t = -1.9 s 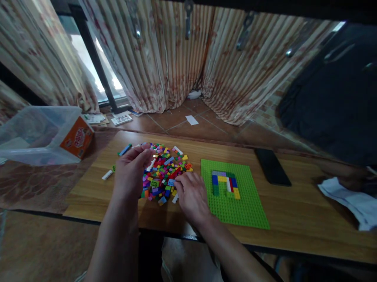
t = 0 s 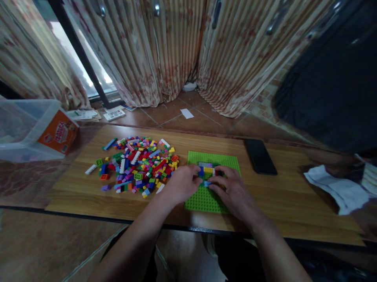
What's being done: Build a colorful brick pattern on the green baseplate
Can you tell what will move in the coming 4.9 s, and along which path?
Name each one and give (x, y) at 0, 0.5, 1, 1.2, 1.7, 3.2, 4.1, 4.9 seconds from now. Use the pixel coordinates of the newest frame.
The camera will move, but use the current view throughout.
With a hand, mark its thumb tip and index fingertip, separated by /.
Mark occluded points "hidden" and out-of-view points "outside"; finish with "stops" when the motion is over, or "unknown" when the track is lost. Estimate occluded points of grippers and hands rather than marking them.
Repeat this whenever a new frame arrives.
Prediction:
left hand: (199, 180)/(203, 175) (201, 179)/(204, 174) (205, 182)/(209, 184) (204, 183)/(210, 185) (204, 181)/(205, 185) (203, 180)/(206, 180) (208, 184)/(210, 182) (207, 187)/(207, 189)
right hand: (211, 184)/(207, 183) (222, 176)/(219, 178) (213, 183)/(209, 183) (213, 183)/(208, 183) (211, 183)/(206, 186) (214, 181)/(211, 183) (213, 182)/(211, 182) (212, 184)/(210, 186)

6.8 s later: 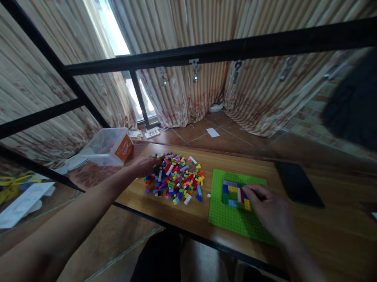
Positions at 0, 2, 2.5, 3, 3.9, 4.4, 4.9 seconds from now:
left hand: (154, 170)/(164, 166) (203, 211)/(209, 201) (203, 212)/(211, 202) (228, 204)/(229, 194) (230, 194)/(235, 186) (225, 191)/(229, 186) (233, 206)/(236, 197)

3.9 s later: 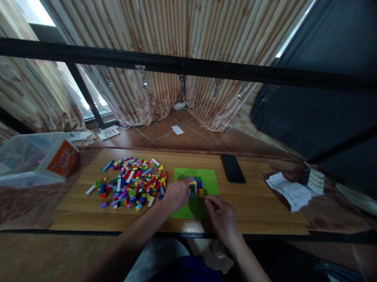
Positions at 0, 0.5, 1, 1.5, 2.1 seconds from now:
left hand: (188, 190)/(192, 182) (184, 188)/(187, 183) (191, 199)/(193, 191) (192, 200)/(196, 191) (189, 200)/(193, 192)
right hand: (207, 201)/(202, 200) (199, 184)/(201, 184) (198, 185)/(201, 184) (197, 185)/(200, 184) (198, 189)/(200, 184)

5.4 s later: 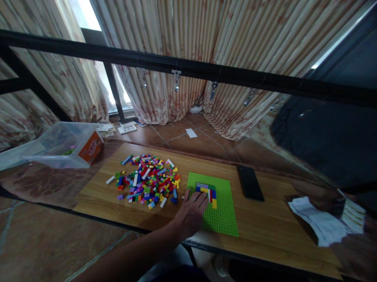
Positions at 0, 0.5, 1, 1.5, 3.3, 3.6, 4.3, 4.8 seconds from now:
small lime green brick: hidden hidden hidden hidden hidden hidden (202, 211) (180, 221)
light purple brick: hidden hidden hidden hidden (153, 184) (154, 181) (197, 209) (185, 210)

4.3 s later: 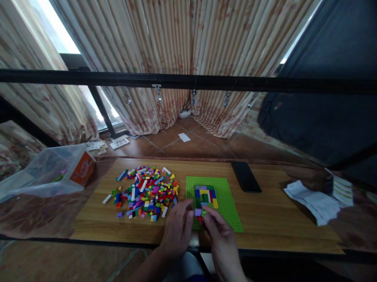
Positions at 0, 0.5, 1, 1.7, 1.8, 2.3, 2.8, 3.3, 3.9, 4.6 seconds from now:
small lime green brick: (204, 213) (184, 228) (182, 225) hidden hidden hidden hidden hidden hidden hidden
light purple brick: (198, 212) (187, 216) (176, 220) hidden hidden hidden hidden hidden hidden hidden
left hand: (191, 214)/(194, 203) (177, 224)/(181, 227) (172, 208)/(176, 218) (156, 185)/(152, 185) (166, 188)/(166, 189) (200, 193)/(199, 191) (201, 192)/(200, 192) (200, 192)/(201, 193) (164, 226)/(166, 229) (156, 214)/(159, 217)
right hand: (205, 216)/(202, 207) (181, 232)/(180, 227) (186, 225)/(184, 219) (211, 194)/(209, 196) (210, 193)/(209, 197) (208, 193)/(210, 196) (208, 194)/(210, 197) (208, 192)/(210, 196) (200, 219)/(193, 212) (172, 214)/(167, 205)

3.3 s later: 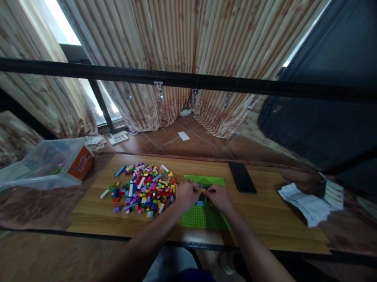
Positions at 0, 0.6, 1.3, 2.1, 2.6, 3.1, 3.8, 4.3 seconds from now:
small purple brick: (117, 209) (117, 209) (117, 209) (124, 208) (128, 208) (178, 226) (199, 206) hidden
left hand: (197, 191)/(197, 192) (159, 222)/(161, 225) (152, 210)/(155, 213) (117, 214)/(115, 205) (131, 212)/(129, 205) (179, 224)/(178, 223) (193, 214)/(193, 211) (194, 211)/(196, 197)
right hand: (204, 191)/(206, 194) (195, 217)/(189, 209) (168, 211)/(164, 202) (157, 223)/(152, 226) (159, 223)/(154, 216) (180, 232)/(174, 224) (201, 209)/(198, 205) (201, 196)/(198, 193)

